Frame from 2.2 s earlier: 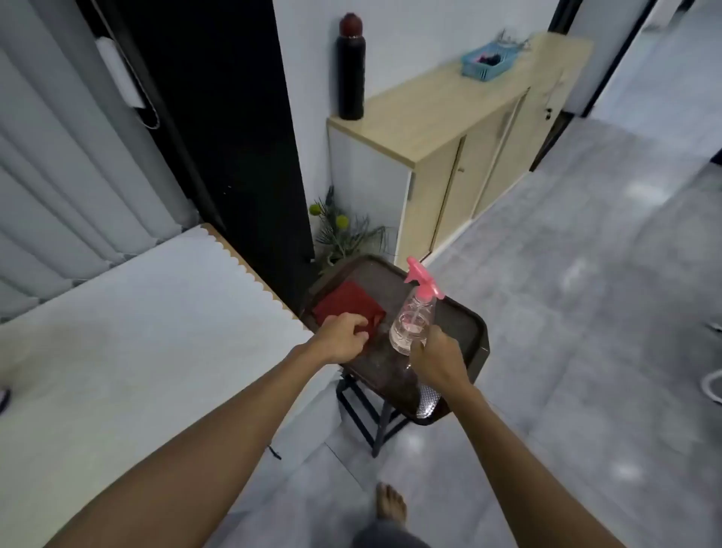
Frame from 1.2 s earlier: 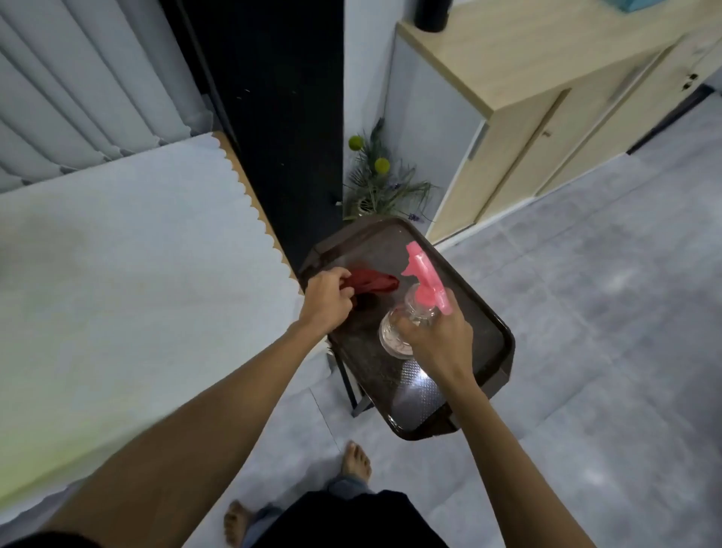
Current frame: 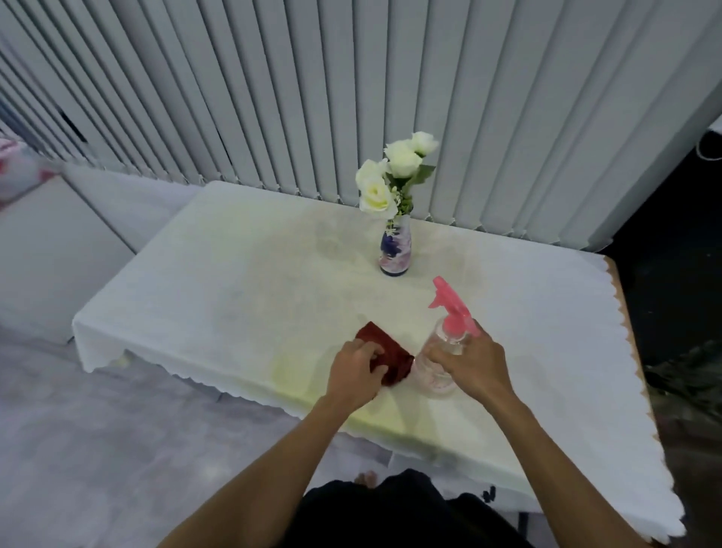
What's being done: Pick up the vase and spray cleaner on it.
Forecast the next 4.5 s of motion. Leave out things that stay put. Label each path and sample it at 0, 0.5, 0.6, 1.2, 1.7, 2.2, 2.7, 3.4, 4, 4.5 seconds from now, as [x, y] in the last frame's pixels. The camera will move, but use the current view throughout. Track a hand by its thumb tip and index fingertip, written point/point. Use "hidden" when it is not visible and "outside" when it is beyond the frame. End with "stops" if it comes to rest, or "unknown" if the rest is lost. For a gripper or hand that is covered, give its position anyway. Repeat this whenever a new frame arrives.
clear spray bottle with pink trigger: [444, 342] [423, 329] [425, 330] [438, 330] [437, 347] [447, 379] [461, 348] [464, 371] [441, 362] [477, 365]
floral vase with white roses: [395, 226] [395, 226] [397, 229] [388, 234] [365, 236] [374, 227] [386, 223] [375, 212] [375, 207] [383, 209]
left hand: [382, 366]/[379, 353] [383, 233]/[378, 232] [394, 230]/[384, 228] [399, 200]/[384, 207] [375, 197]/[358, 205] [372, 187]/[368, 202] [384, 187]/[390, 190] [370, 175]/[378, 178] [393, 168]/[374, 166] [392, 171]/[379, 168]
right hand: [426, 349]/[444, 330] [406, 301]/[409, 268] [406, 298]/[416, 269] [417, 267]/[411, 269] [401, 255]/[402, 273] [408, 284]/[400, 277] [429, 253]/[423, 248] [431, 278]/[425, 272] [402, 275]/[397, 279] [451, 279]/[448, 268]

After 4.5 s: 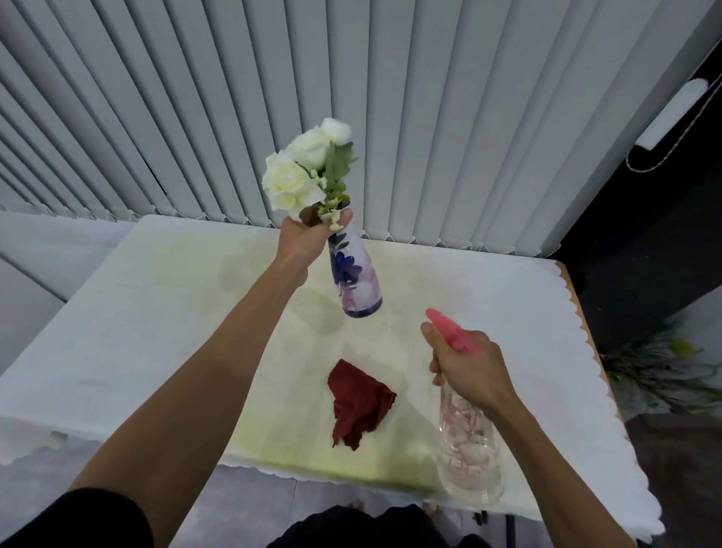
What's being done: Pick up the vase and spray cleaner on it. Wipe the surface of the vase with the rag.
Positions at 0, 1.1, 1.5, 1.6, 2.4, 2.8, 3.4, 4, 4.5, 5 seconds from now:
dark red rag: [359, 401] [359, 401] [359, 401] [341, 403] [352, 357] [367, 326] [398, 348] [387, 342] [391, 366] [396, 330]
clear spray bottle with pink trigger: [466, 416] [488, 345] stops
floral vase with white roses: [346, 249] [363, 296] [335, 295] [312, 298] [312, 315] [340, 302] [365, 296] [359, 295] [372, 298] [364, 285]
left hand: [352, 211]/[337, 205] [367, 272]/[348, 258] [332, 277]/[308, 262] [312, 276]/[284, 262] [311, 293]/[290, 280] [342, 285]/[330, 270] [366, 278]/[359, 264] [370, 263]/[361, 253] [384, 268]/[371, 249] [365, 251]/[356, 255]
right hand: [427, 321]/[421, 306] [474, 317]/[497, 310] [401, 399]/[399, 384] [352, 399]/[351, 378] [367, 341]/[356, 329] [376, 303]/[363, 291] [401, 312]/[384, 314] [397, 300]/[379, 294] [391, 310]/[368, 328] [412, 305]/[402, 299]

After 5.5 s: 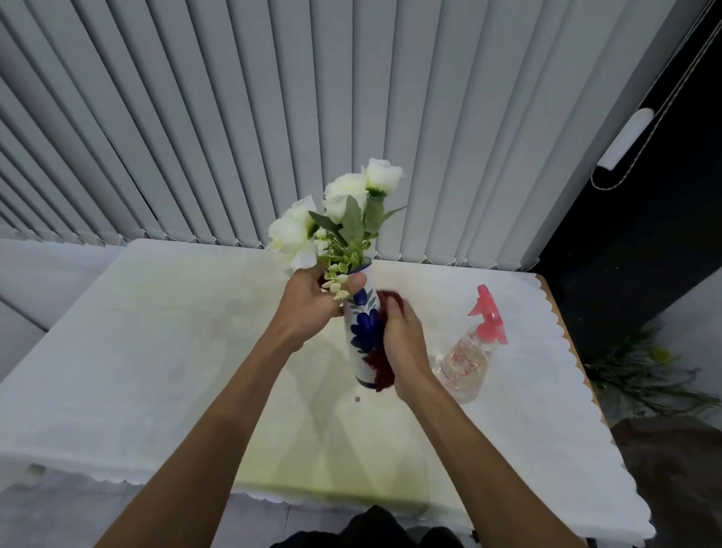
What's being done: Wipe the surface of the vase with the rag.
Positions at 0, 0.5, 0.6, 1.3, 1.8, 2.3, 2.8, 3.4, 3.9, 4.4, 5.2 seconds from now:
dark red rag: [382, 348] [386, 361] [385, 358] [381, 304] [389, 350] [368, 299] [386, 352] [370, 301] [373, 307] [376, 370] [398, 382]
floral vase with white roses: [360, 302] [363, 290] [355, 291] [364, 294] [356, 288] [353, 287] [358, 295] [337, 292] [356, 309] [354, 269] [359, 272]
left hand: [366, 277]/[361, 270] [360, 258]/[358, 263] [360, 255]/[350, 267] [370, 263]/[367, 258] [355, 255]/[359, 258] [364, 265]/[355, 253] [365, 272]/[358, 255] [338, 270]/[331, 261] [360, 288]/[355, 268] [349, 260]/[347, 242] [369, 260]/[355, 254]
right hand: [391, 297]/[373, 294] [390, 324]/[380, 322] [394, 322]/[388, 319] [386, 286]/[378, 267] [396, 325]/[384, 319] [379, 293]/[369, 275] [387, 306]/[372, 312] [373, 302]/[365, 289] [371, 281]/[357, 265] [383, 325]/[353, 336] [399, 363]/[396, 357]

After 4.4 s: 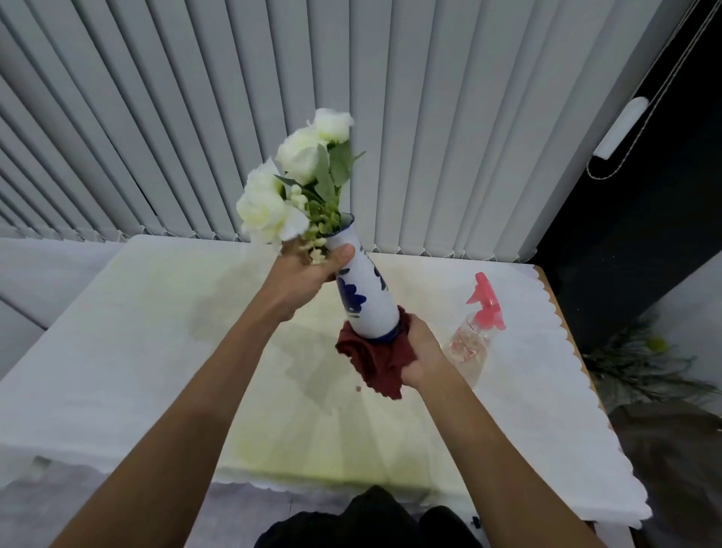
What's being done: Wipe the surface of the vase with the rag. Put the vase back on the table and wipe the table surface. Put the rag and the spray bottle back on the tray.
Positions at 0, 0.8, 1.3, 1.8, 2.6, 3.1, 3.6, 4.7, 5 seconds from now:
dark red rag: [377, 357] [398, 370] [384, 352] [361, 387] [295, 342] [270, 371] [383, 383] [462, 442] [593, 467]
clear spray bottle with pink trigger: [473, 332] [473, 332] [473, 332] [473, 332] [473, 332] [473, 332] [473, 332] [568, 428] outside
left hand: [349, 248]/[346, 230] [368, 251]/[354, 245] [357, 255]/[348, 246] [295, 390]/[276, 375] [264, 402]/[246, 384] [241, 424]/[220, 408] [309, 421]/[287, 398] [453, 455]/[464, 437] [577, 468]/[594, 460]
right hand: [382, 313]/[353, 325] [398, 352]/[396, 345] [383, 339]/[379, 325] [342, 396]/[341, 373] [275, 350]/[273, 333] [253, 383]/[249, 364] [367, 386]/[373, 365] [539, 438]/[561, 429] [709, 523]/outside

